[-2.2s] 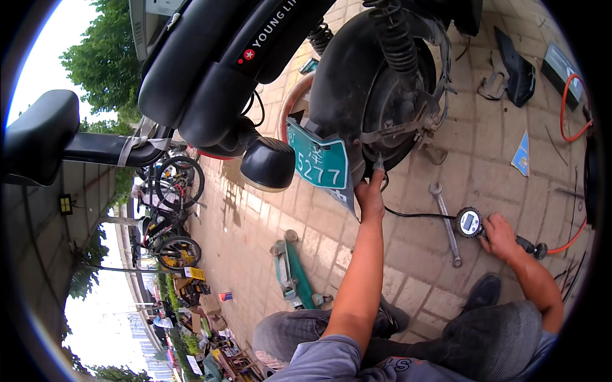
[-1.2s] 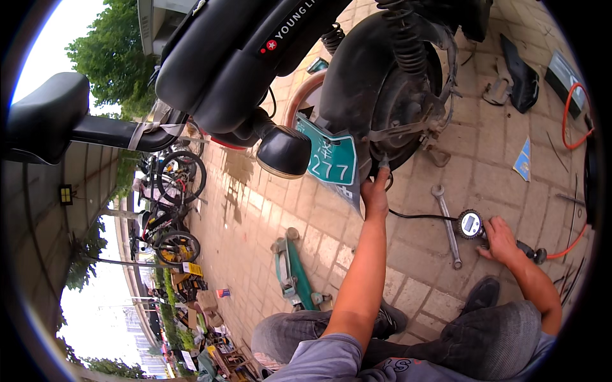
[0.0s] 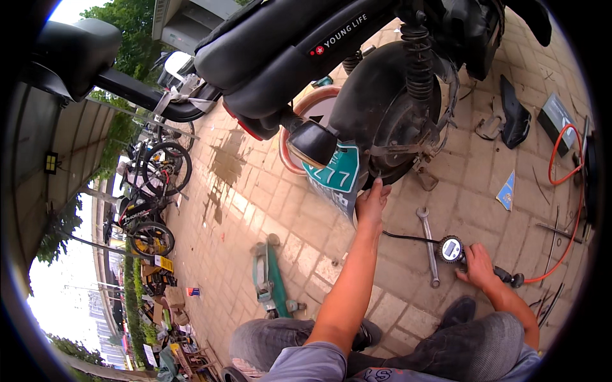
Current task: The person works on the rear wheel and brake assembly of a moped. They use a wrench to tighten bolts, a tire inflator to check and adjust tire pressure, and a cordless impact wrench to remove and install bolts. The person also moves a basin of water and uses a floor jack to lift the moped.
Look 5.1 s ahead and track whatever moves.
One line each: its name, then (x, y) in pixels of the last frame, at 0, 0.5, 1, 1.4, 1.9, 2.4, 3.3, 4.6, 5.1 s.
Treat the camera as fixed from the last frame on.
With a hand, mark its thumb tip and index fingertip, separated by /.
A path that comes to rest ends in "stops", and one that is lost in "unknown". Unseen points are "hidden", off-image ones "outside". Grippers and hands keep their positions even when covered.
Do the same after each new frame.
tire inflator with digital gauge and hose: (451, 250) hidden (573, 253) (576, 240) (576, 240) (576, 240) (576, 240) hidden hidden
red basin of water: (308, 119) (308, 119) (308, 119) (308, 119) (308, 119) (308, 119) (308, 119) (308, 119) (329, 135)
moped rear wheel: (406, 129) (406, 129) (403, 123) (399, 125) (378, 128) (387, 126) (416, 141) stops
left hand: (379, 180)/(384, 190) (450, 239)/(442, 256) (371, 186)/(357, 188) (348, 171)/(339, 164) (394, 193)/(381, 187) (361, 168)/(343, 169) (311, 287)/(305, 273) (250, 241)/(258, 249) (266, 157)/(269, 165)
right hand: (460, 271)/(467, 247) (579, 232)/(575, 234) (566, 253)/(567, 260) (523, 226)/(534, 216) (468, 224)/(474, 210) (430, 156)/(433, 166) (444, 204)/(453, 215) (273, 188)/(288, 197) (375, 130)/(388, 142)

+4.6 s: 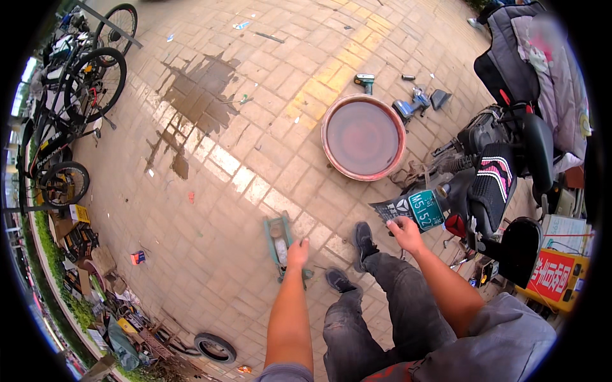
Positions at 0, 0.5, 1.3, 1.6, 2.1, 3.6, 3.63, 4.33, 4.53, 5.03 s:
red basin of water: (363, 138) (363, 141) (354, 137) (324, 127) (215, 141) (157, 370) (159, 372) outside outside (178, 363)
left hand: (306, 238)/(302, 241) (306, 143)/(300, 149) (303, 129)/(305, 135) (272, 142)/(277, 150) (184, 202)/(195, 202) outside outside outside outside (194, 376)/(195, 374)
right hand: (390, 223)/(393, 227) (405, 165)/(406, 174) (407, 147)/(400, 152) (400, 123)/(393, 127) (284, 76)/(279, 86) (122, 337)/(128, 338) (124, 340)/(130, 341) (154, 369)/(159, 371) (156, 362)/(161, 364) (165, 343)/(170, 343)

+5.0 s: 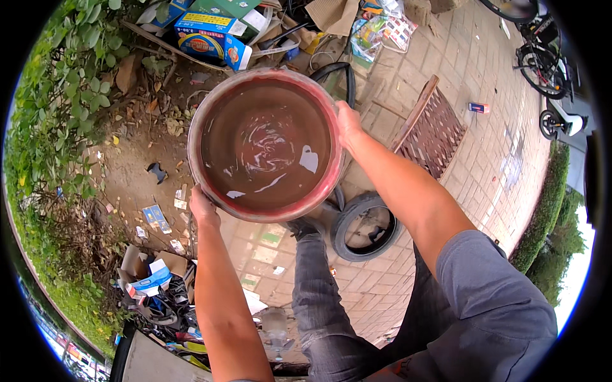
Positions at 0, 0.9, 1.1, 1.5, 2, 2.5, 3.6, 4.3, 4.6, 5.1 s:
red basin of water: (268, 145) (270, 126) (265, 129) (262, 130) (265, 127) (260, 128) (260, 128) hidden hidden hidden
black rubber inner tube: (350, 86) (350, 86) (350, 86) (350, 86) (372, 145) (369, 101) (434, 232) hidden hidden hidden
wooden folding stool with woven seat: (430, 134) (430, 134) (430, 134) (430, 134) (430, 134) (421, 144) (455, 164) hidden hidden hidden
left hand: (198, 184)/(206, 184) (196, 147)/(205, 150) (196, 149)/(203, 151) (199, 154)/(201, 156) (297, 185)/(289, 180) (375, 185)/(370, 175) (453, 189)/(443, 181) (532, 205)/(531, 198) (547, 193)/(547, 187) (533, 243)/(532, 239)
right hand: (336, 101)/(328, 108) (336, 109)/(334, 114) (337, 162)/(353, 164) (334, 174)/(347, 174) (359, 204)/(364, 202) (407, 211)/(405, 210) (476, 255)/(468, 256) (481, 275)/(475, 274) (481, 288)/(477, 287) (493, 275)/(492, 274)

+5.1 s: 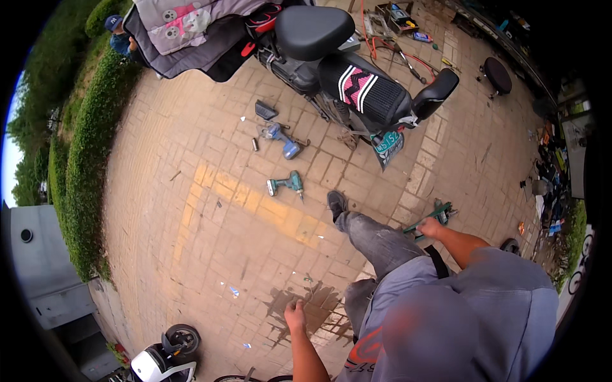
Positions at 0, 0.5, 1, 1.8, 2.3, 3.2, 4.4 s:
blue cordless impact wrench: (282, 140) (282, 140) (278, 143) (320, 158) stops
flat slotted metal plate: hidden (252, 121) (260, 127) (267, 131) stops
black moped side kickstand: hidden (319, 112) (319, 112) (319, 112) (319, 112) (319, 113) (304, 107)
thin brake cable: hidden hidden (338, 115) (338, 115) (338, 115) (338, 115) (317, 122)
left hand: (298, 298)/(296, 299) (231, 171)/(231, 173) (256, 128)/(257, 126) (264, 124)/(264, 127) (255, 131)/(255, 136) (319, 117)/(322, 110) (319, 125)/(318, 123)
right hand: (419, 228)/(423, 229) (300, 156)/(306, 155) (284, 147)/(285, 143) (281, 137)/(285, 136) (258, 135)/(260, 136) (324, 128)/(326, 128) (334, 133)/(336, 135)

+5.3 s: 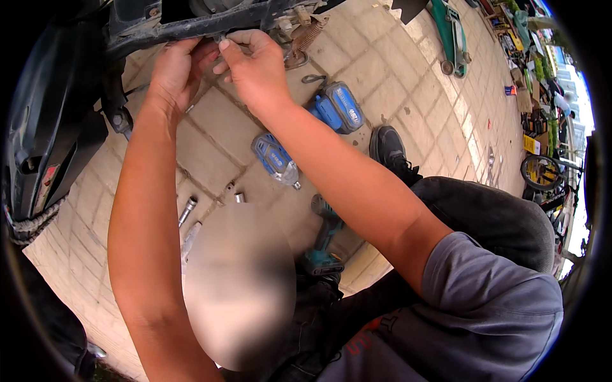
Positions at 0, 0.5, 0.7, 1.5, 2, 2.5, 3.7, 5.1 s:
blue cordless impact wrench: (308, 126) (308, 126) (308, 126) (308, 126) (310, 132) (383, 62) stops
thin brake cable: (206, 62) (199, 58) (199, 56) (222, 58) (222, 58) (222, 58) (222, 58) (208, 68)
left hand: (198, 30)/(210, 25) (199, 25)/(211, 20) (197, 26)/(209, 21) (220, 36)/(218, 28) (222, 35)/(216, 21) (220, 35)/(214, 24) (193, 243)/(178, 228) (195, 53)/(199, 55)
right hand: (223, 44)/(224, 43) (222, 34)/(220, 39) (223, 33)/(222, 37) (245, 81)/(250, 82) (303, 129)/(295, 125) (382, 66)/(382, 52) (255, 156)/(261, 141) (227, 60)/(229, 73)

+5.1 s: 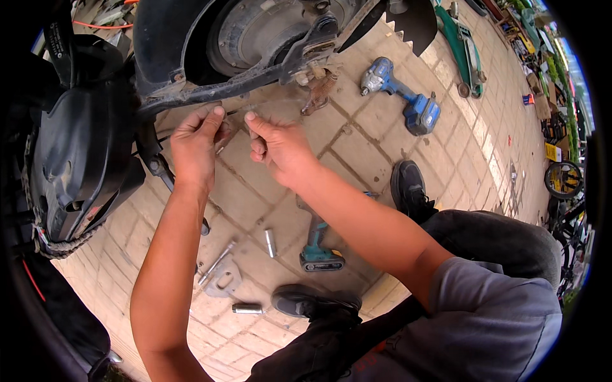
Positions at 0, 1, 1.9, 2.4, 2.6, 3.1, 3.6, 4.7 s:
thin brake cable: (232, 112) (227, 111) (223, 109) hidden hidden hidden hidden (262, 100)
left hand: (219, 110)/(223, 110) (215, 77)/(230, 80) (219, 75)/(228, 77) (214, 79)/(226, 84) (216, 83)/(226, 87) (215, 86)/(225, 85) (212, 87)/(223, 85) (236, 100)/(226, 82)
right hand: (249, 117)/(251, 128) (237, 93)/(240, 105) (238, 92)/(235, 102) (236, 86)/(233, 106) (238, 89)/(234, 108) (235, 87)/(228, 100) (231, 88)/(226, 103) (342, 138)/(349, 131)

